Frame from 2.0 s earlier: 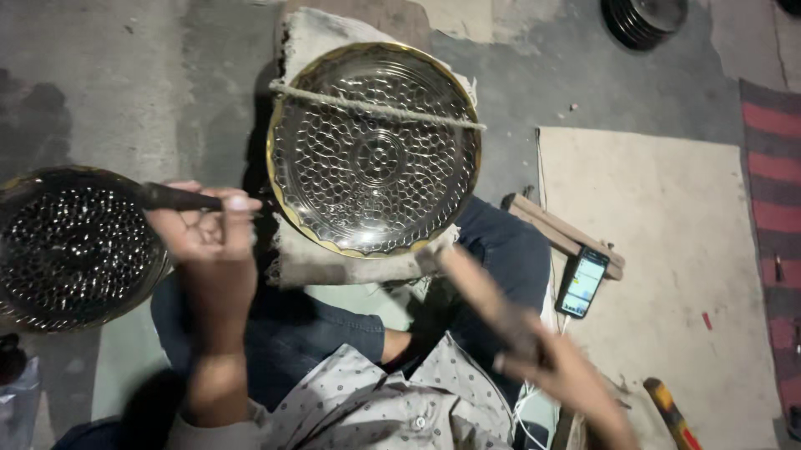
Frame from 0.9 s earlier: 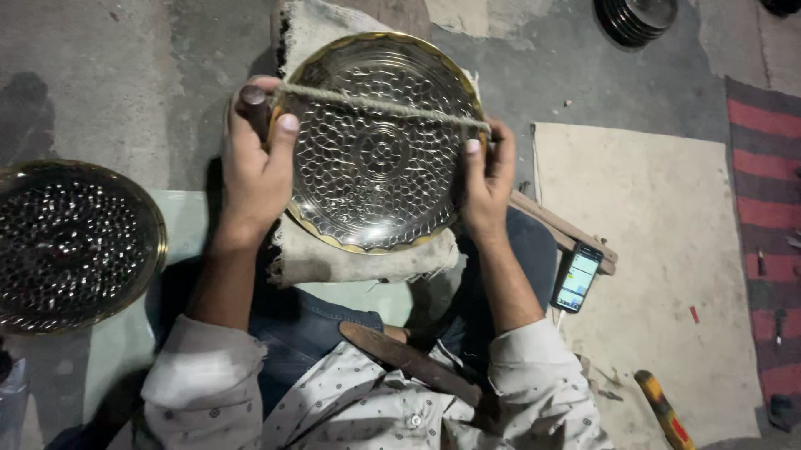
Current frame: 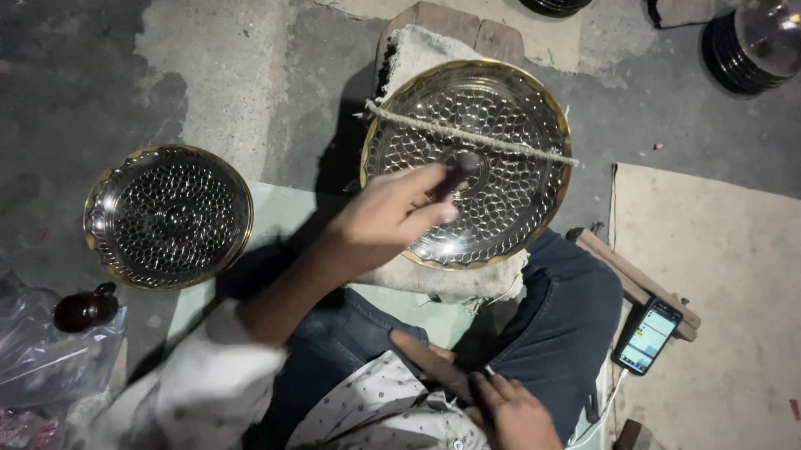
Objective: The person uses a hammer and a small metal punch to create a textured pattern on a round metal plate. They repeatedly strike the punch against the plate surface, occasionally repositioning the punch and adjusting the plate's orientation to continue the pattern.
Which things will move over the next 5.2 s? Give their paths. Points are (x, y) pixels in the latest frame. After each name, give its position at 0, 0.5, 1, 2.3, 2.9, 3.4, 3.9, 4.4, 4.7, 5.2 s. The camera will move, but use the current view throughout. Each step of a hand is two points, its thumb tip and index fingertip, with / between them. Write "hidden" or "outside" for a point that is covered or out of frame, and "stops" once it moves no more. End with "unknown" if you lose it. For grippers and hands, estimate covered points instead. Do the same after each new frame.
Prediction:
wooden hammering stick: (461, 381) (581, 380) (588, 291) (591, 289) (593, 310) (584, 313) (579, 211) (570, 170) (571, 179) (577, 177)
small dark metal punch: (453, 179) (489, 220) (493, 221) (494, 226) (490, 228) (458, 181) (444, 188) stops
left hand: (453, 207)/(453, 176) (460, 241)/(492, 206) (462, 242)/(494, 211) (461, 244)/(494, 214) (456, 245)/(489, 218) (461, 215)/(460, 184) (455, 212)/(442, 173) stops
right hand: (473, 411)/(480, 371) (540, 403)/(563, 375) (551, 309)/(599, 274) (545, 327)/(585, 281) (555, 338)/(599, 294) (544, 336)/(586, 297) (594, 233)/(599, 183) (592, 197)/(592, 131) (590, 201)/(589, 139) (592, 204)/(593, 142)

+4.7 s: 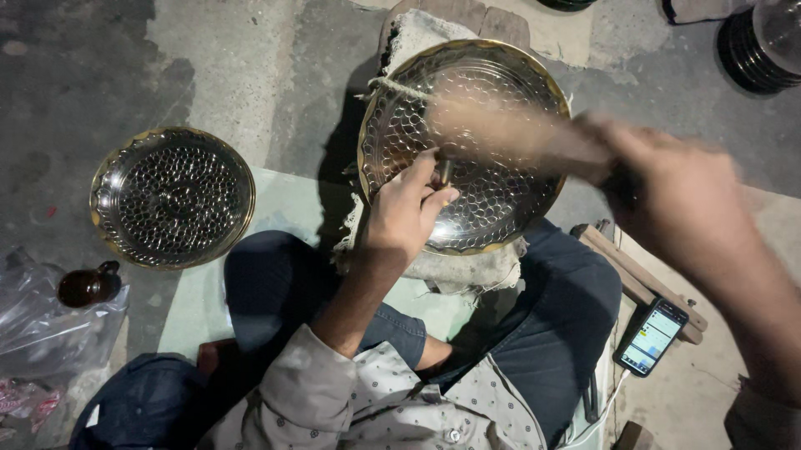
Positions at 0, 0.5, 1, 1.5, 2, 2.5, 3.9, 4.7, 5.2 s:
wooden hammering stick: (569, 148) (577, 146) (581, 162) (600, 156) (615, 166) (592, 141) (610, 145) (637, 131) (586, 147)
small dark metal punch: (442, 170) (446, 166) (445, 172) (442, 163) (454, 164) (448, 163) (453, 162) (475, 152) (475, 151)
left hand: (453, 194)/(442, 156) (453, 194)/(442, 157) (454, 192)/(446, 151) (449, 183)/(435, 145) (466, 185)/(448, 145) (464, 183)/(441, 172) (465, 182)/(447, 141) (477, 180)/(473, 135) (477, 178)/(467, 151)
right hand: (594, 184)/(594, 117) (596, 186)/(598, 120) (599, 185)/(595, 121) (626, 180)/(619, 131) (639, 181)/(637, 133) (601, 157)/(599, 95) (653, 158)/(635, 111) (624, 187)/(642, 120) (597, 177)/(612, 112)

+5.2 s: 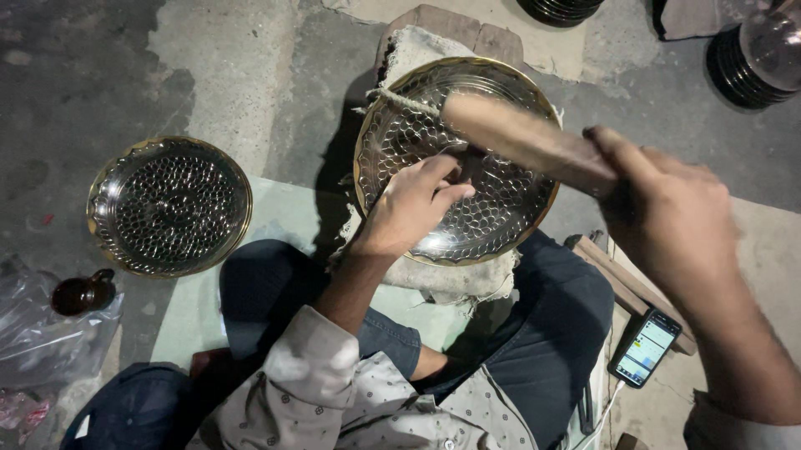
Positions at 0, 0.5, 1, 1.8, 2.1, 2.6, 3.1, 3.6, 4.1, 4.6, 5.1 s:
wooden hammering stick: (576, 162) (594, 148) (600, 154) (657, 213) (618, 260) (650, 237) (607, 249) (603, 260) (645, 257) (645, 232) (640, 195)
small dark metal punch: (468, 165) (471, 164) (472, 164) (459, 142) (515, 180) (519, 185) (517, 188) (518, 188) (518, 183) (493, 175) (495, 173)
left hand: (470, 191)/(461, 165) (472, 189)/(463, 163) (473, 190)/(468, 154) (475, 183)/(473, 134) (492, 206)/(519, 168) (490, 209)/(521, 175) (488, 209)/(521, 181) (488, 210)/(521, 180) (491, 207)/(519, 172) (485, 203)/(503, 157) (482, 202)/(496, 158)
right hand: (587, 192)/(600, 130) (591, 194)/(600, 132) (599, 198)/(626, 133) (631, 271)/(668, 213) (584, 302)/(625, 260) (588, 287)/(639, 235) (581, 286)/(630, 243) (580, 295)/(628, 249) (599, 290)/(652, 247) (610, 269)/(658, 224) (598, 245)/(630, 190)

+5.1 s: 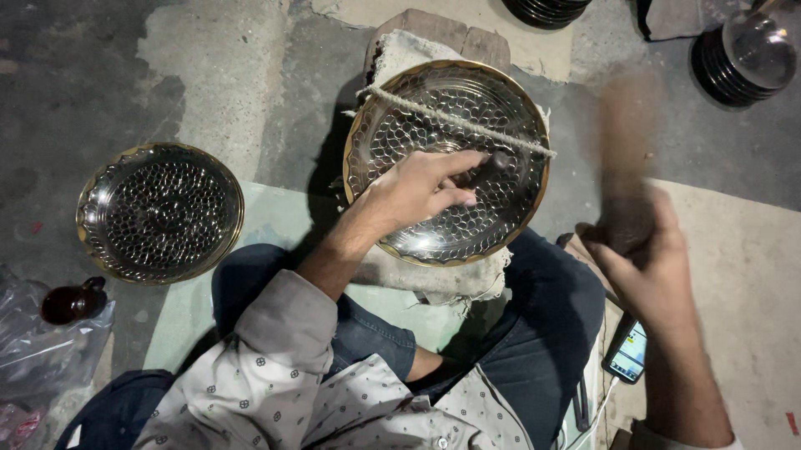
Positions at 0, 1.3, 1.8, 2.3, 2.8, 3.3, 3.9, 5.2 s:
wooden hammering stick: (626, 188) (598, 215) (688, 226) (581, 218) (624, 211) (587, 229) (650, 250) (592, 254)
small dark metal punch: (484, 170) (484, 169) (485, 184) (486, 182) (489, 181) (487, 187) (486, 198) (492, 199)
left hand: (472, 199)/(485, 155) (477, 196)/(491, 153) (470, 211)/(489, 170) (471, 207)/(488, 170) (472, 208)/(490, 170) (468, 210)/(487, 173) (467, 224)/(491, 185) (466, 221)/(490, 187)
right hand: (587, 238)/(616, 183) (615, 253)/(631, 201) (594, 265)/(637, 220) (576, 260)/(606, 206) (579, 257)/(609, 212) (586, 270)/(616, 221) (587, 279)/(640, 242) (574, 298)/(604, 248)

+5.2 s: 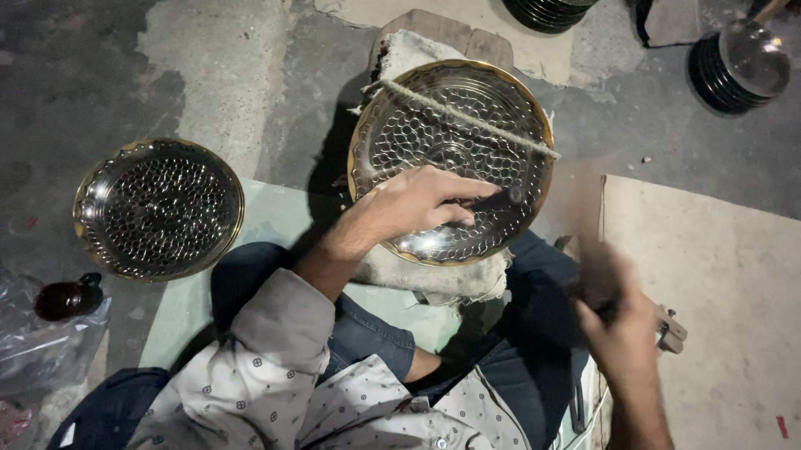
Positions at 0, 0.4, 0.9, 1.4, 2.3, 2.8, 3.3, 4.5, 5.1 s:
wooden hammering stick: (593, 256) (581, 254) (597, 260) (600, 177) (577, 159) (565, 167) (578, 161) (643, 220) (574, 221)
small dark metal punch: (496, 200) (496, 201) (461, 171) (444, 180) (447, 175) (449, 176) (452, 176) (471, 194) (470, 195)
left hand: (470, 222)/(495, 188) (469, 222)/(494, 189) (460, 204)/(460, 167) (449, 208)/(438, 167) (449, 202)/(436, 173) (451, 202)/(440, 171) (451, 205)/(446, 165) (453, 222)/(473, 181) (454, 218)/(473, 179)
right hand: (575, 300)/(606, 250) (583, 303)/(616, 252) (581, 305)/(617, 253) (588, 224)/(614, 172) (579, 194)/(577, 142) (577, 201)/(582, 143) (593, 202)/(599, 149) (575, 269)/(621, 217) (566, 274)/(590, 216)

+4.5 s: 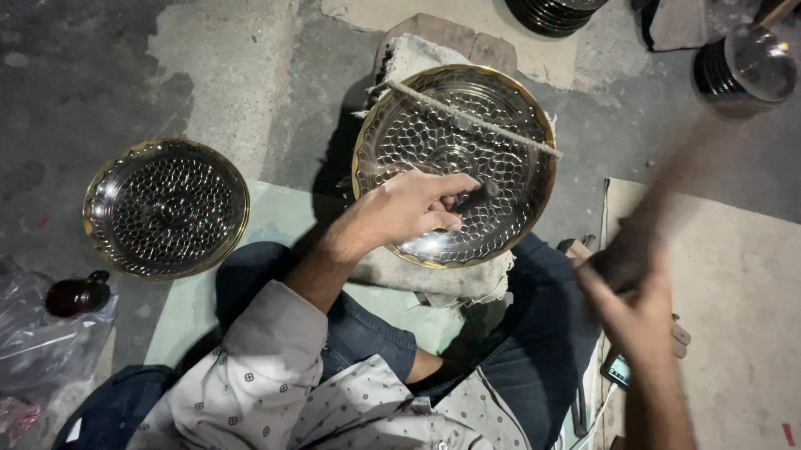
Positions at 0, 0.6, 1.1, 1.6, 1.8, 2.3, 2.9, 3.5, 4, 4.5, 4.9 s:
wooden hammering stick: (645, 225) (576, 225) (589, 229) (640, 243) (629, 257) (577, 291) (546, 273) (545, 276) (581, 290) (547, 301) (571, 299)
small dark metal punch: (473, 198) (472, 198) (478, 198) (478, 204) (484, 208) (477, 215) (477, 216) (480, 217) (481, 218) (479, 232) (433, 182)
left hand: (455, 225)/(475, 185) (456, 221)/(475, 183) (457, 223)/(476, 187) (455, 227)/(477, 190) (459, 231)/(485, 196) (448, 237)/(480, 205) (450, 237)/(479, 203) (453, 238)/(481, 204) (453, 237)/(484, 207) (447, 243)/(480, 217) (437, 216)/(440, 174)
right hand: (576, 273)/(622, 222) (567, 278)/(591, 220) (571, 277)/(594, 226) (588, 290)/(615, 238) (579, 308)/(608, 251) (546, 327)/(592, 287) (540, 319)/(581, 266) (534, 321)/(573, 267) (542, 324)/(583, 278) (539, 339)/(585, 295) (536, 335)/(575, 289)

